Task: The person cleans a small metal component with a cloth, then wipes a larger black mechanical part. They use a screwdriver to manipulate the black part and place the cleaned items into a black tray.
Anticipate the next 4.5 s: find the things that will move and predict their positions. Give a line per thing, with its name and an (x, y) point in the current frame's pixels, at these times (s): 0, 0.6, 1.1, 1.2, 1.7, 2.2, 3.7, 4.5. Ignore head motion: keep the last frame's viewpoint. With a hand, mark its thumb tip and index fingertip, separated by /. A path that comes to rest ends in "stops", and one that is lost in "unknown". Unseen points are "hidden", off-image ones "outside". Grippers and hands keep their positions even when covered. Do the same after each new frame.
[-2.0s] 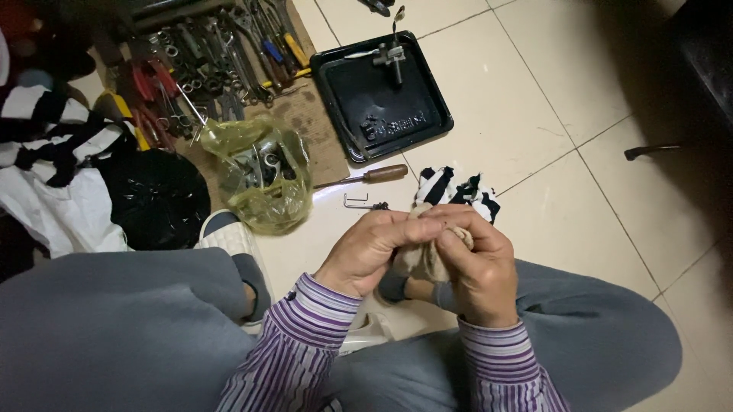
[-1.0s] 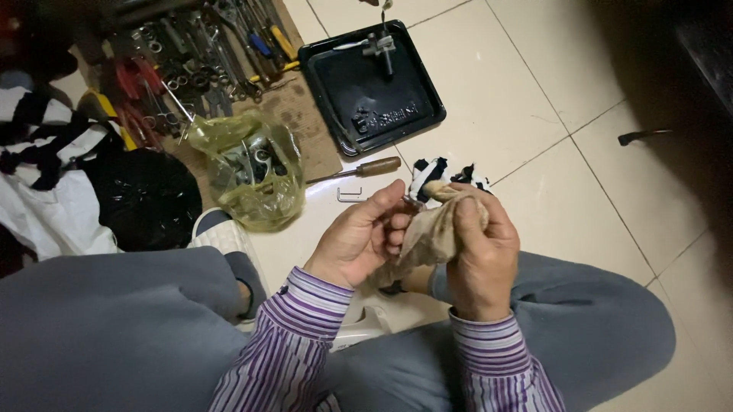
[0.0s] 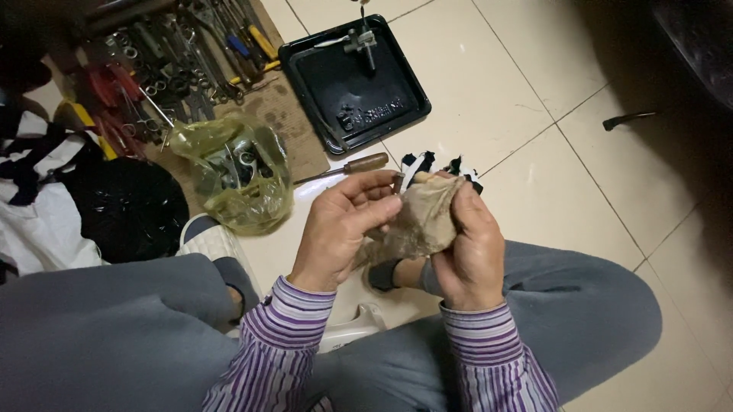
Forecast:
beige cloth: (424, 217) (423, 221) (422, 218) (422, 217) (429, 222) (441, 213) (426, 226) (457, 210)
small metal component: (397, 185) (412, 194) (405, 195) (407, 194) (413, 209) (414, 206) (402, 199) hidden
left hand: (400, 200)/(394, 175) (402, 206)/(411, 191) (400, 207)/(384, 185) (399, 207)/(390, 186) (411, 224)/(398, 194) (417, 224)/(410, 199) (394, 200)/(397, 190) (431, 220)/(442, 177)
right hand: (469, 183)/(439, 172) (415, 199)/(411, 184) (426, 189)/(419, 185) (405, 203)/(407, 187) (430, 200)/(423, 193) (421, 208)/(424, 192) (438, 191)/(438, 179) (463, 214)/(429, 189)

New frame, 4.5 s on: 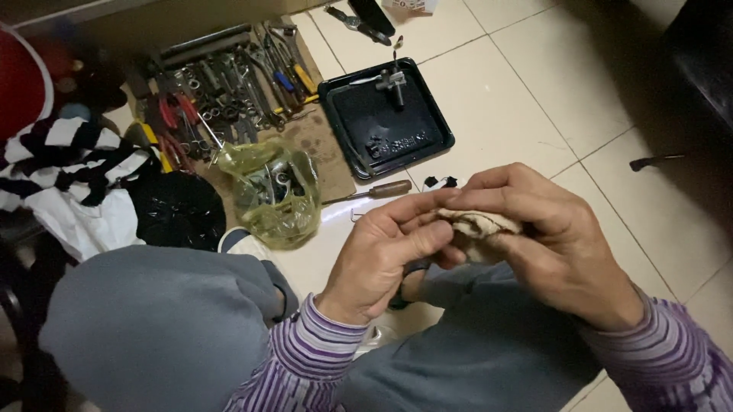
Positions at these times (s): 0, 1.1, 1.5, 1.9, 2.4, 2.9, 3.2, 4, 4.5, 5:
beige cloth: (475, 232) (417, 192) (408, 142) stops
small metal component: hidden (333, 134) (370, 162) (375, 151) (374, 156) (372, 156) (373, 152) (392, 139) (390, 137) (389, 134)
left hand: (449, 232)/(460, 197) (324, 139)/(336, 135) (368, 170)/(376, 173) (369, 160)/(365, 166) (371, 164)/(372, 166) (370, 161)/(373, 165) (369, 161)/(372, 159) (367, 216)/(363, 211) (361, 221)/(355, 220) (359, 240)/(359, 235)
right hand: (477, 227)/(449, 204) (427, 195)/(433, 184) (375, 161)/(366, 178) (379, 159)/(384, 172) (378, 164)/(375, 160) (377, 163)/(373, 156) (379, 155)/(373, 155) (397, 145)/(398, 138) (394, 158)/(398, 153) (388, 222)/(384, 206)

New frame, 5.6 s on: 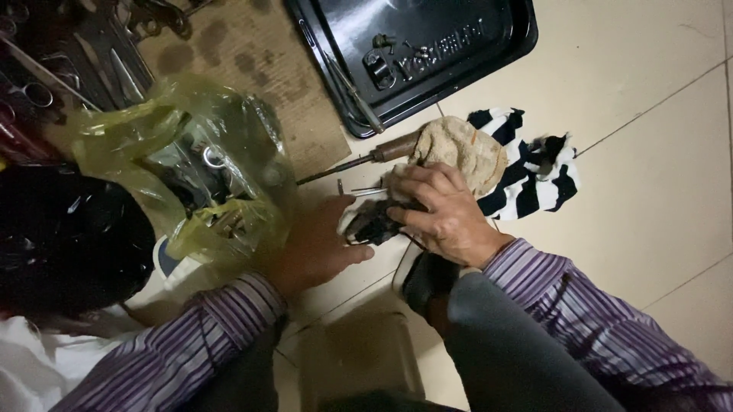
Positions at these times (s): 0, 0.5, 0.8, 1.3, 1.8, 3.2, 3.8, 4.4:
beige cloth: (462, 152) (462, 152) (462, 152) (462, 152) (462, 152) (449, 156) (479, 138) (451, 210)
black brake master cylinder with wire: (373, 223) (384, 205) (395, 191) (401, 189) (369, 195) (289, 164) (314, 181) (294, 158)
wooden-handled screwdriver: (373, 156) (373, 156) (373, 156) (373, 156) (373, 156) (373, 156) (373, 156) (380, 138)
left hand: (380, 250)/(353, 197) (384, 227)/(372, 189) (395, 215)/(377, 171) (382, 206)/(382, 169) (395, 222)/(400, 188) (307, 200)/(315, 146) (328, 223)/(320, 159) (301, 148)/(325, 143)
right hand: (396, 228)/(390, 215) (392, 219)/(395, 164) (399, 215)/(401, 167) (412, 200)/(413, 152) (387, 213)/(390, 184) (443, 192)/(453, 188) (464, 170)/(478, 145) (402, 153)/(390, 121)

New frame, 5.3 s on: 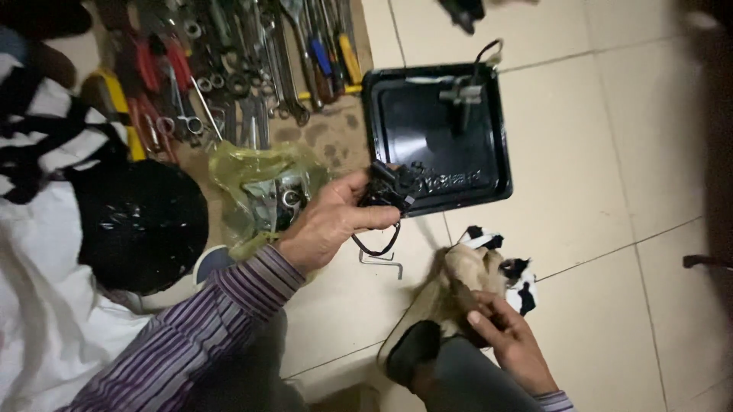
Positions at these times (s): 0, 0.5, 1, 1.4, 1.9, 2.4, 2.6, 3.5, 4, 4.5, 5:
black brake master cylinder with wire: (391, 189) (390, 265) outside outside outside outside outside outside outside outside outside
wooden-handled screwdriver: (466, 298) (666, 392) hidden hidden hidden hidden hidden hidden hidden hidden outside
left hand: (397, 215)/(399, 192) (410, 327)/(411, 242) unknown
right hand: (471, 314)/(465, 298) (627, 391)/(611, 334) unknown

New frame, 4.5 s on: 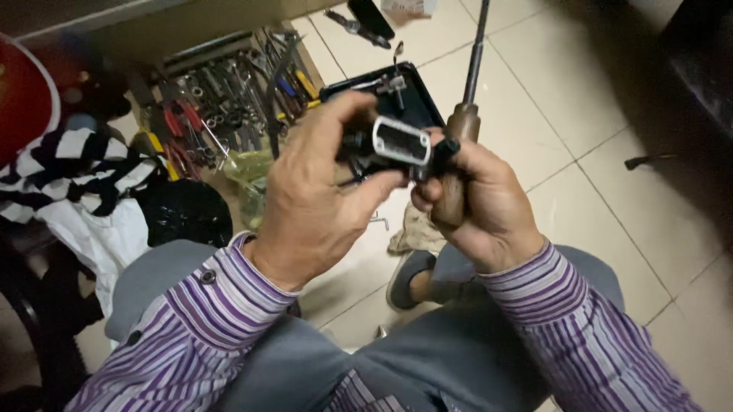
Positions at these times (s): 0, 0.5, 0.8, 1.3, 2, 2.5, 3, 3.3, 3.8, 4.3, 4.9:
black brake master cylinder with wire: (399, 149) (386, 128) (370, 126) (372, 144) (346, 137) (339, 138) (341, 140) (334, 152) (332, 162) (331, 167) (327, 174)
wooden-handled screwdriver: (466, 112) (431, 148) (407, 154) (405, 168) (412, 150) (408, 148) (405, 148) (408, 151) (411, 148) (398, 161) (410, 157)
left hand: (397, 172)/(370, 107) (359, 132)/(329, 97) (344, 123)/(356, 117) (348, 134)/(367, 150) (309, 116)/(351, 135) (297, 113)/(338, 128) (299, 115)/(343, 135) (289, 106)/(341, 112) (282, 111)/(345, 116) (306, 111)/(339, 130) (305, 120)/(323, 122)
right hand: (439, 142)/(432, 142) (414, 151)/(413, 142) (392, 154)/(387, 146) (391, 165)/(387, 155) (380, 166)/(379, 159) (374, 177)/(371, 157) (374, 181)/(370, 186) (369, 186)/(369, 166) (355, 199)/(365, 171) (347, 208)/(360, 181) (388, 178)/(385, 166)

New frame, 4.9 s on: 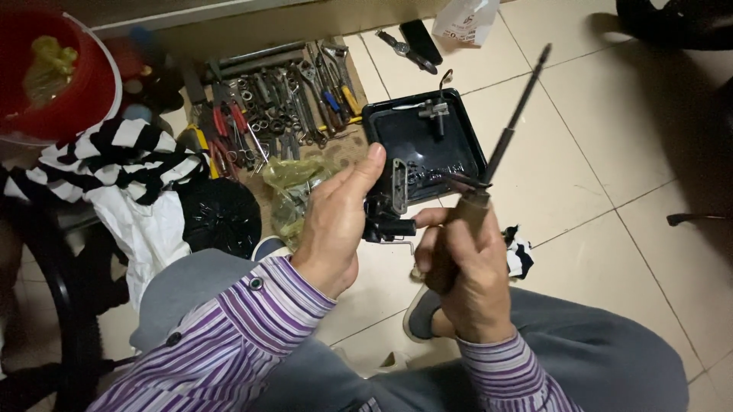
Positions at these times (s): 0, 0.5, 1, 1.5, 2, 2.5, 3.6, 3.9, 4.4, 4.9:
black brake master cylinder with wire: (388, 203) (387, 204) (397, 211) (398, 216) (398, 218) (393, 219) (341, 211) (343, 200) (362, 208) (406, 224)
wooden-handled screwdriver: (476, 198) (542, 213) (532, 253) (518, 250) (519, 244) (536, 241) (547, 253) (545, 254) (553, 255) (532, 249)
left hand: (381, 150)/(388, 150) (375, 154)/(386, 158) (390, 159)/(404, 178) (399, 169)/(408, 195) (402, 174)/(410, 187) (393, 171)/(401, 189) (356, 179)/(395, 177) (308, 169)/(404, 174) (361, 157)/(400, 179) (401, 181)/(405, 188)
right hand: (452, 216)/(446, 202) (535, 224)/(530, 180) (544, 279)/(531, 242) (531, 274)/(519, 241) (540, 263)/(525, 235) (540, 263)/(538, 231) (541, 288)/(519, 249) (539, 287)/(518, 249) (547, 287)/(527, 251) (530, 275)/(510, 245)

